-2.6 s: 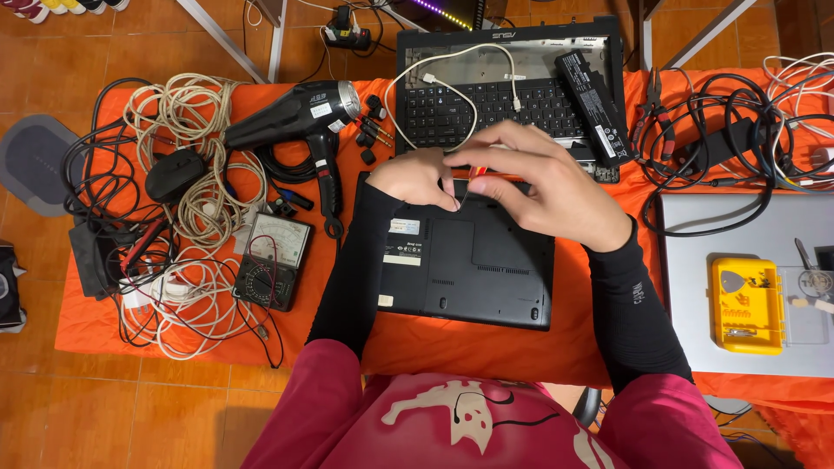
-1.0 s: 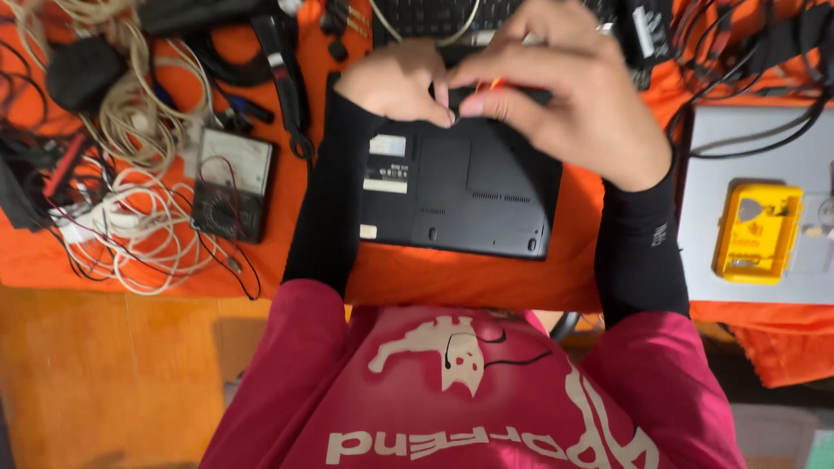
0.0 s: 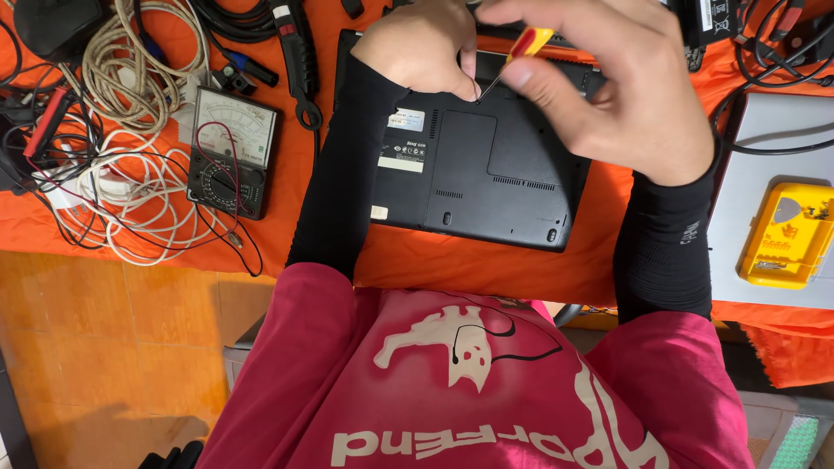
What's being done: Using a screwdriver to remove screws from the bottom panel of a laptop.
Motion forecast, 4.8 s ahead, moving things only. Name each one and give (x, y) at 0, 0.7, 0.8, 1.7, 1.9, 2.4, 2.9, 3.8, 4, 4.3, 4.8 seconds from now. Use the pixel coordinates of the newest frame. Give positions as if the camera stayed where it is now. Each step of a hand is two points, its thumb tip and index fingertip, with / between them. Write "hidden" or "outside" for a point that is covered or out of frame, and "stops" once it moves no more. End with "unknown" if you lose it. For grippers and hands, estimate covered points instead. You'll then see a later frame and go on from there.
yellow and red screwdriver: (524, 48) (537, 46) (542, 43) (513, 91) (540, 91) (668, 104) (680, 98) (658, 123) (657, 131) stops
black upside-down laptop: (457, 149) (457, 149) (457, 149) (456, 160) (470, 160) (527, 172) stops
left hand: (471, 93)/(460, 77) (472, 92)/(456, 78) (472, 92)/(458, 67) (383, 142)/(349, 92) (401, 150)/(379, 104) (485, 140)/(474, 85) (535, 170)/(528, 145) (538, 175)/(544, 146) stops
right hand: (513, 78)/(504, 33) (532, 61)/(520, 35) (545, 53)/(519, 24) (492, 114)/(466, 50) (511, 122)/(490, 72) (635, 113)/(670, 64) (673, 102)/(720, 62) (652, 125)/(702, 97) (629, 126)/(690, 109) (640, 127)/(697, 105) (643, 135)/(698, 115)

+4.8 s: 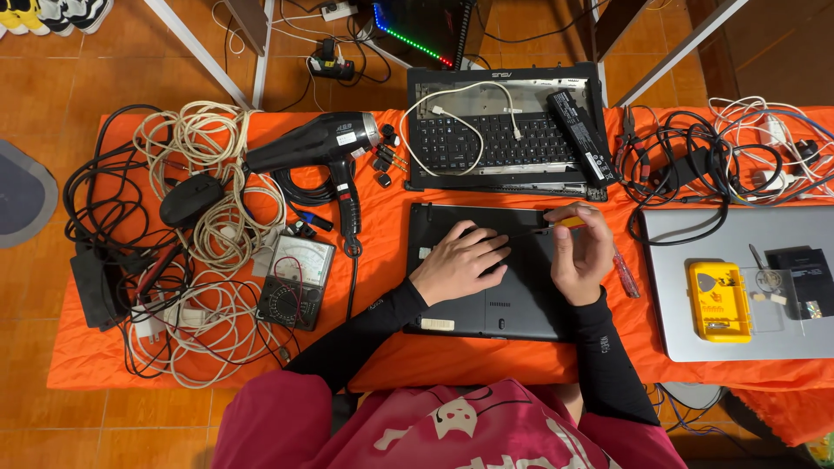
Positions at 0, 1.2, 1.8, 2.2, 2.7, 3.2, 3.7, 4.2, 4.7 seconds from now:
yellow and red screwdriver: (562, 224) (539, 208) (566, 210) (565, 215) (562, 210) (568, 207) (567, 210) (563, 216) (562, 218)
right hand: (557, 227)/(579, 209) (532, 207)/(545, 193) (561, 205)/(579, 185) (556, 210)/(575, 190) (561, 211)/(573, 190) (569, 205)/(580, 180) (568, 208)/(575, 190) (566, 221)/(578, 202) (561, 217)/(575, 201)

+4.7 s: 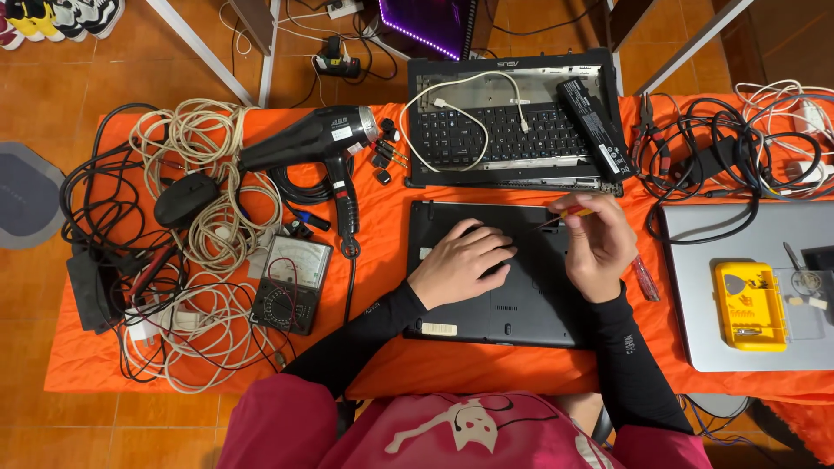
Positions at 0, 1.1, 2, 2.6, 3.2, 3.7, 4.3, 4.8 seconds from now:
right hand: (566, 214)/(580, 197) (567, 213)/(581, 189) (560, 213)/(577, 189) (566, 216)/(577, 195) (548, 217)/(568, 201) (548, 216)/(563, 192) (543, 221)/(558, 205) (551, 215)/(564, 195)

